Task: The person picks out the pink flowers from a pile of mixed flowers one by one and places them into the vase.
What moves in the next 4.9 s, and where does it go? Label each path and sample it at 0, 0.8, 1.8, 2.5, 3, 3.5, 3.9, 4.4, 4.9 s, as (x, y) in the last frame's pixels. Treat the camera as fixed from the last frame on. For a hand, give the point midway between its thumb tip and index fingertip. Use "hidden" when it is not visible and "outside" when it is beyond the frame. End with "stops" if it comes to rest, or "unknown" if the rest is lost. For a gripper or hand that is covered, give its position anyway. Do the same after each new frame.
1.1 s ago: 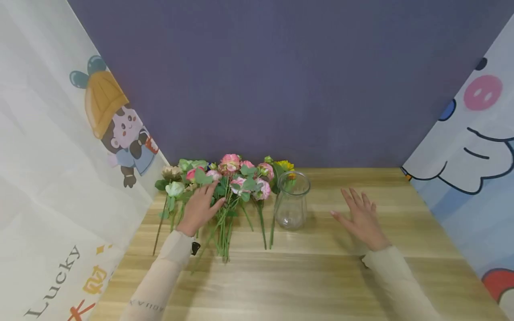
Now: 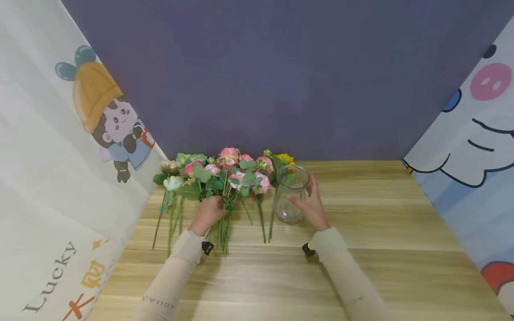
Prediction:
pale pink and white flower stem: (237, 185) (237, 186) (236, 179) (234, 169) (233, 163) (232, 157) (232, 152) (237, 150) (253, 149)
left hand: (225, 212) (222, 219) (223, 208) (225, 195) (227, 192) (229, 186) (231, 184) (240, 182) (258, 179)
right hand: (302, 185) (294, 188) (293, 188) (293, 188) (293, 187) (294, 188) (303, 187) (316, 181) (288, 195)

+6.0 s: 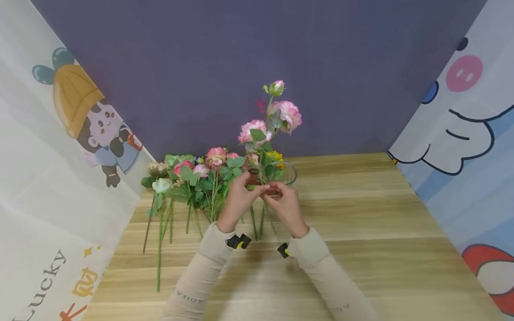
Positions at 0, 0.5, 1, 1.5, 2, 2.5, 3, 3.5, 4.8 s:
pale pink and white flower stem: (262, 152) (269, 150) (283, 147) (291, 140) (300, 133) (310, 117) (316, 110) (320, 105) (311, 123)
left hand: (268, 182) (271, 178) (267, 174) (262, 180) (262, 186) (257, 187) (250, 187) (237, 187) (218, 192)
right hand: (264, 190) (269, 188) (280, 182) (285, 176) (293, 165) (300, 148) (306, 137) (308, 130) (301, 151)

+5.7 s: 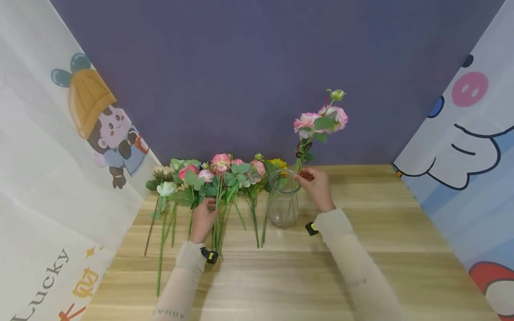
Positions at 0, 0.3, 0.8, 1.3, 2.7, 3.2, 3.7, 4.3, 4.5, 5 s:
pale pink and white flower stem: (306, 144) (306, 148) (306, 148) (302, 147) (291, 147) stops
large coral pink flower stem: (221, 181) (221, 181) (221, 182) (220, 181) (221, 181) (224, 178) (226, 173) (228, 169) (228, 167) (230, 163)
left hand: (217, 205) (217, 208) (218, 209) (218, 212) (221, 209) (224, 211) (228, 209) (232, 204) (233, 203) (235, 200)
right hand: (298, 174) (298, 175) (298, 175) (299, 173) (310, 177) (311, 187) (309, 192) (306, 198) (304, 197) (298, 197)

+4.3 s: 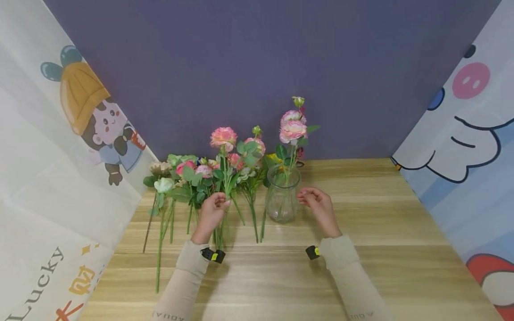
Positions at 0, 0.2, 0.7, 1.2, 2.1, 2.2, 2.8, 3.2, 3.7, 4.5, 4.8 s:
large coral pink flower stem: (226, 165) (226, 163) (228, 159) (235, 156) (268, 161) (274, 161) (294, 164) (299, 162) (302, 158) (311, 152) (316, 146)
left hand: (230, 200) (232, 199) (234, 196) (242, 194) (264, 199) (268, 200) (280, 202) (283, 200) (280, 202) (261, 202) (249, 200)
right hand: (305, 193) (304, 192) (297, 193) (291, 195) (276, 189) (276, 187) (284, 192) (287, 185) (289, 181) (298, 173) (302, 169)

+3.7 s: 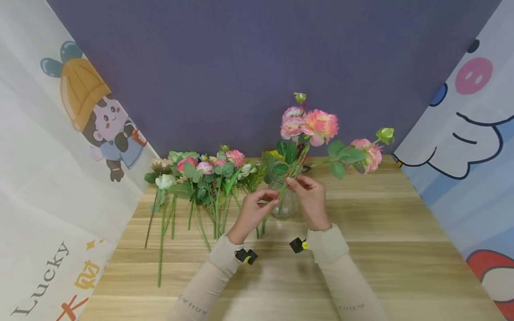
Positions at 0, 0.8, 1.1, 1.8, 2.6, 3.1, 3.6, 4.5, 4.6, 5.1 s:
large coral pink flower stem: (303, 155) (312, 148) (317, 143) (330, 132) (340, 123) (350, 119) (354, 118) (355, 123) (353, 123) (345, 127)
left hand: (281, 199) (262, 198) (250, 197) (231, 199) (221, 203) (216, 205) (217, 208) stops
right hand: (290, 177) (299, 170) (303, 166) (315, 153) (324, 141) (332, 136) (336, 133) (338, 134) (336, 135) (328, 142)

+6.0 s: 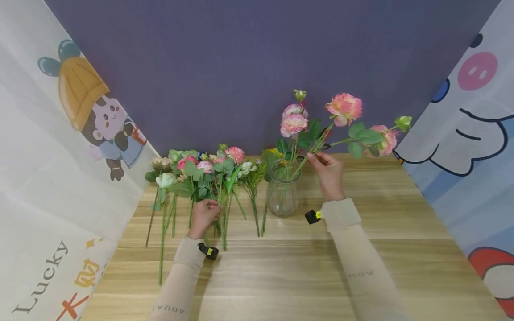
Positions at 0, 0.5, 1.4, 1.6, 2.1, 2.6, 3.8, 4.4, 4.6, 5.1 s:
large coral pink flower stem: (324, 136) (313, 140) (301, 147) (301, 148) (306, 150) (309, 152) stops
small pink flower stem with leaves: (226, 170) (226, 170) (226, 170) (226, 170) (226, 170) (226, 171) (226, 170) (228, 166) (228, 163) (231, 156)
left hand: (221, 207) (221, 207) (222, 207) (223, 207) (223, 207) (223, 207) (225, 202) (227, 199) (228, 197) (231, 196)
right hand: (311, 155) (303, 160) (294, 169) (295, 171) (297, 170) (302, 172) (318, 179) (309, 188) (307, 191) (298, 195)

